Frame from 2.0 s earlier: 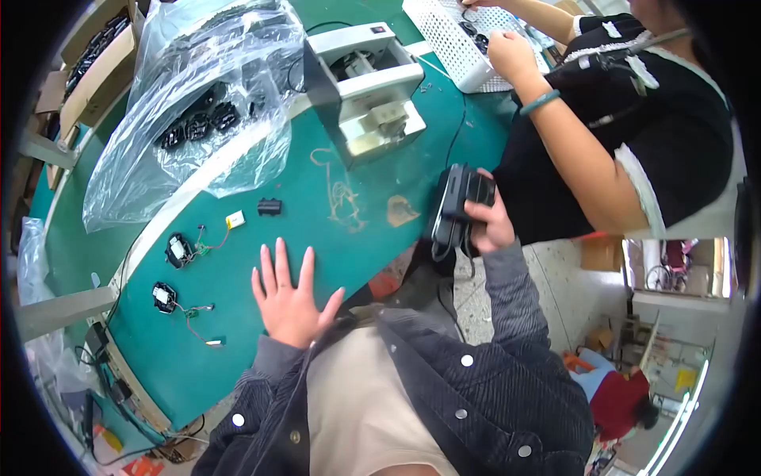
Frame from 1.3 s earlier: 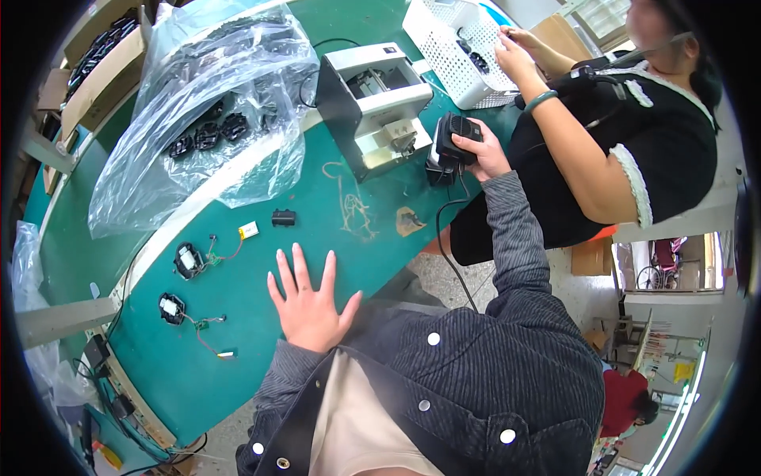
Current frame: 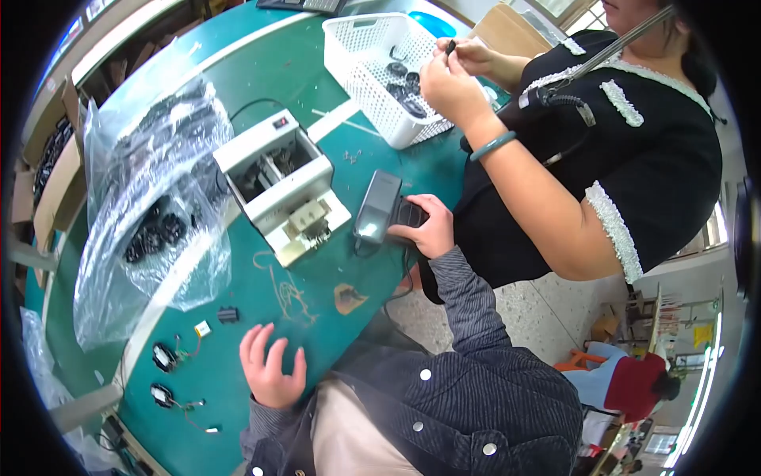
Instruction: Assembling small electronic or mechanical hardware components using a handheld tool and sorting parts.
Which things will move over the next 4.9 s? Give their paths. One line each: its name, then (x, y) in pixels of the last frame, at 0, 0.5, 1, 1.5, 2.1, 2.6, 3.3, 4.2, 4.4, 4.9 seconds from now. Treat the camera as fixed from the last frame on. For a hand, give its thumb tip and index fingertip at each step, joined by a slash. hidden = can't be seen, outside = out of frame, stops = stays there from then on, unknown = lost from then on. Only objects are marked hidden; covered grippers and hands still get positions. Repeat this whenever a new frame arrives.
round black motor housing with wired battery: (164, 356) (164, 356) (164, 356) (164, 356) (164, 356) (163, 349) (202, 365) (230, 356) (226, 356) (215, 335)
small black curved motor cover: (228, 314) (228, 314) (228, 314) (228, 314) (228, 314) (230, 307) (220, 362) (239, 347) (227, 347) (215, 331)
small black curved motor cover: hidden hidden (352, 239) (268, 309) (254, 318) (241, 327) stops
left hand: (294, 355)/(283, 344) (298, 337)/(289, 328) (305, 309)/(302, 302) (267, 307)/(266, 313) (160, 395)/(147, 389) (172, 347)/(155, 342) (190, 356)/(191, 333) (230, 356)/(222, 333) (242, 358)/(211, 327) (212, 327)/(208, 314)
right hand: (393, 228)/(410, 200) (398, 220)/(407, 199) (355, 330)/(358, 324) (347, 367)/(346, 363) (253, 307)/(229, 300) (250, 302)/(219, 300) (240, 372)/(210, 340) (254, 355)/(226, 334) (255, 354)/(226, 339) (262, 362)/(228, 313)

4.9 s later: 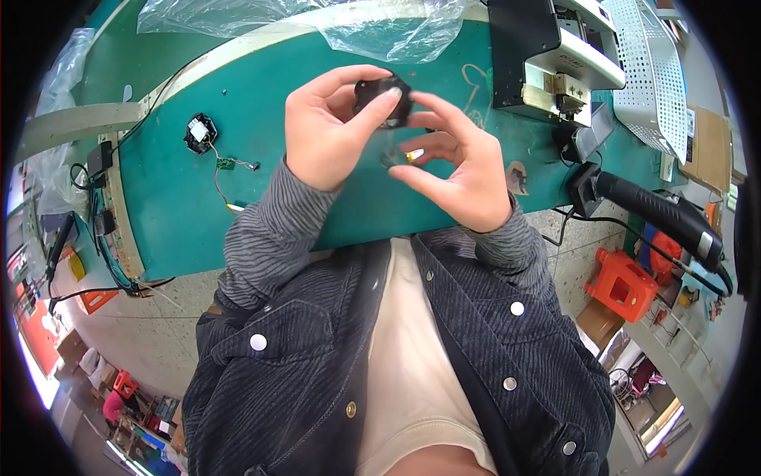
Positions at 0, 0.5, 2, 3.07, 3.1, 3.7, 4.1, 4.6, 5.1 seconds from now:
round black motor housing with wired battery: (382, 102) (338, 84) stops
round black motor housing with wired battery: (200, 132) (200, 132) (392, 148) (393, 159) (397, 159) (448, 140) (439, 91) stops
small black curved motor cover: (383, 98) (338, 81) stops
small black curved motor cover: (430, 119) (430, 119) (415, 149) (398, 150) (401, 150) (446, 136) (435, 89) stops
black electric screwdriver: (661, 214) (661, 214) (661, 214) (661, 214) (661, 214) (662, 217) (683, 188) (690, 145) (670, 120)
left hand: (390, 91)/(390, 75) (286, 78)/(265, 64) (379, 110)/(417, 104) (385, 144)/(407, 118) (380, 135)/(410, 122) (450, 132)/(458, 107) (451, 102)/(451, 76) (434, 99)/(451, 72) (436, 105)/(449, 78)
right hand: (402, 173)/(415, 94) (434, 140)/(455, 100) (420, 172)/(425, 123) (451, 183)/(455, 131) (448, 182)/(446, 135) (668, 206)/(692, 226) (675, 163)/(714, 172) (697, 164)/(679, 112) (641, 105)/(677, 84)

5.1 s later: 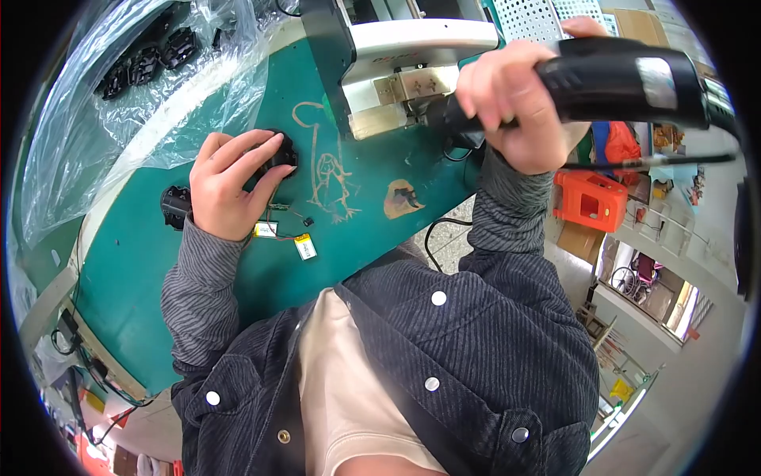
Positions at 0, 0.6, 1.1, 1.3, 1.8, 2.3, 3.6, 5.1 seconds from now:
black electric screwdriver: (577, 88) (587, 150) (556, 106) (574, 136) (558, 127) (562, 102) (312, 162) (363, 144)
left hand: (279, 169)/(276, 139) (280, 173)/(279, 138) (282, 170)/(278, 139) (285, 163)/(281, 141) (286, 165)/(284, 136) (288, 169)/(283, 142) (295, 175)/(278, 132) (299, 174)/(282, 132)
right hand: (516, 84)/(582, 19) (589, 114)/(647, 79) (514, 68)/(583, 27) (560, 86)/(631, 69) (543, 86)/(610, 59) (504, 56)/(580, 23) (304, 106)/(321, 136) (534, 239)/(328, 75)

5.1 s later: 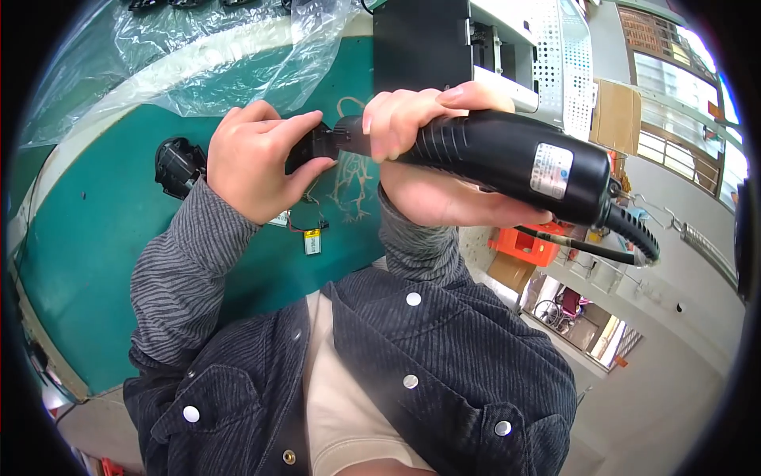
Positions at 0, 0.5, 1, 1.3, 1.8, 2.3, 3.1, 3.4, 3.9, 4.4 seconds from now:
black electric screwdriver: (482, 155) (479, 157) (470, 175) (467, 167) (454, 169) (596, 207) (489, 199) (462, 185) (438, 179) (424, 199)
left hand: (318, 161)/(318, 115) (319, 162)/(318, 118) (321, 164)/(318, 120) (320, 164)/(316, 124) (321, 168)/(316, 131) (316, 162)/(315, 123) (317, 163)/(317, 125) (319, 166)/(320, 127) (316, 163)/(318, 134) (313, 162)/(319, 136)
right hand: (546, 240)/(462, 94) (530, 255)/(558, 86) (550, 255)/(512, 103) (549, 268)/(491, 83) (540, 276)/(455, 120) (644, 290)/(644, 192) (575, 289)/(528, 130) (565, 278)/(490, 104) (537, 276)/(441, 114) (517, 303)/(423, 148)

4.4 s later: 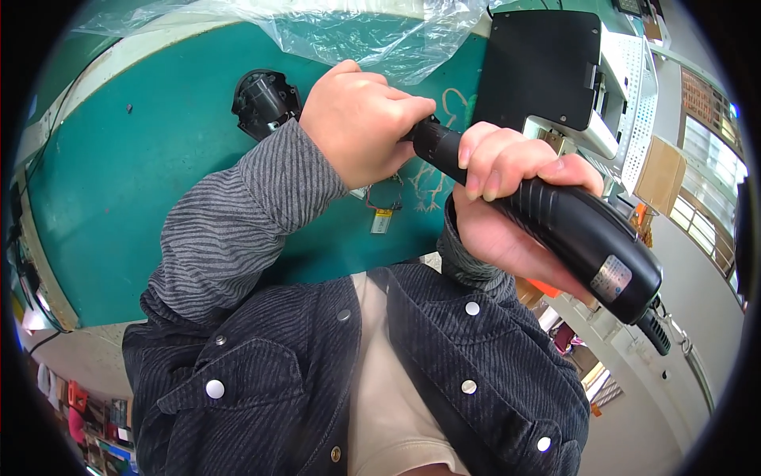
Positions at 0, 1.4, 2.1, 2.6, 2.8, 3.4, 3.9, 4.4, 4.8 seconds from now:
round black motor housing with wired battery: (266, 104) (376, 125) (389, 162) (385, 166) (385, 165) (382, 168) (379, 149) (382, 147) (392, 149)
round black motor housing with wired battery: (419, 127) (452, 124) stops
small black curved motor cover: (265, 100) (375, 121) (386, 162) (383, 165) (382, 165) (380, 168) (377, 149) (380, 147) (391, 148)
black electric screwdriver: (545, 208) (620, 183) (584, 242) (568, 237) (566, 234) (551, 246) (555, 170) (573, 178) (584, 194)
left hand: (404, 139)/(420, 115) (350, 128)/(375, 94) (380, 165)/(394, 130) (377, 170)/(394, 134) (376, 170)/(393, 134) (375, 173)/(396, 136) (373, 157)/(389, 117) (376, 154)/(387, 115) (383, 158)/(395, 120)
right hand: (587, 318)/(570, 167) (638, 240)/(634, 159) (617, 326)/(640, 202) (610, 326)/(618, 189) (608, 330)/(617, 192) (586, 336)/(578, 210) (595, 249)/(566, 111) (615, 254)/(608, 132) (623, 275)/(627, 153)

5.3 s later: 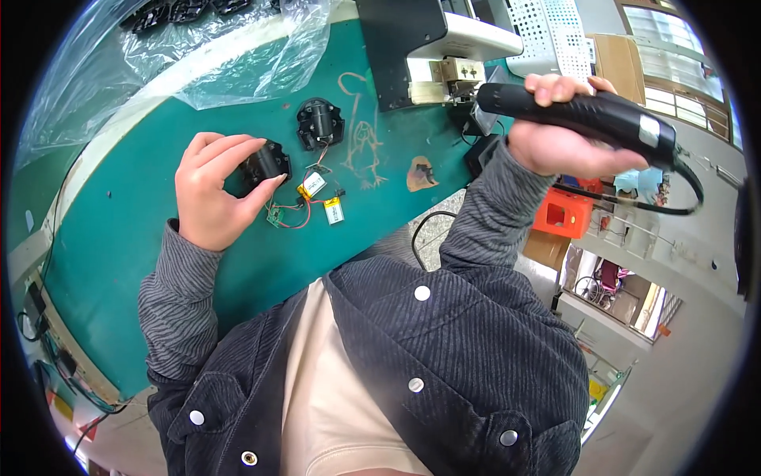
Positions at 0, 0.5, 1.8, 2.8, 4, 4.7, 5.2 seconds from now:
black electric screwdriver: (580, 118) (572, 90) (327, 170) (321, 150) (565, 85) (380, 169) (378, 167)
right hand: (648, 185)/(594, 75) (642, 151)/(573, 51) (493, 284)/(266, 99) (494, 231)/(257, 81) (650, 144)/(571, 46) (522, 265)/(344, 91) (517, 263)/(342, 90)

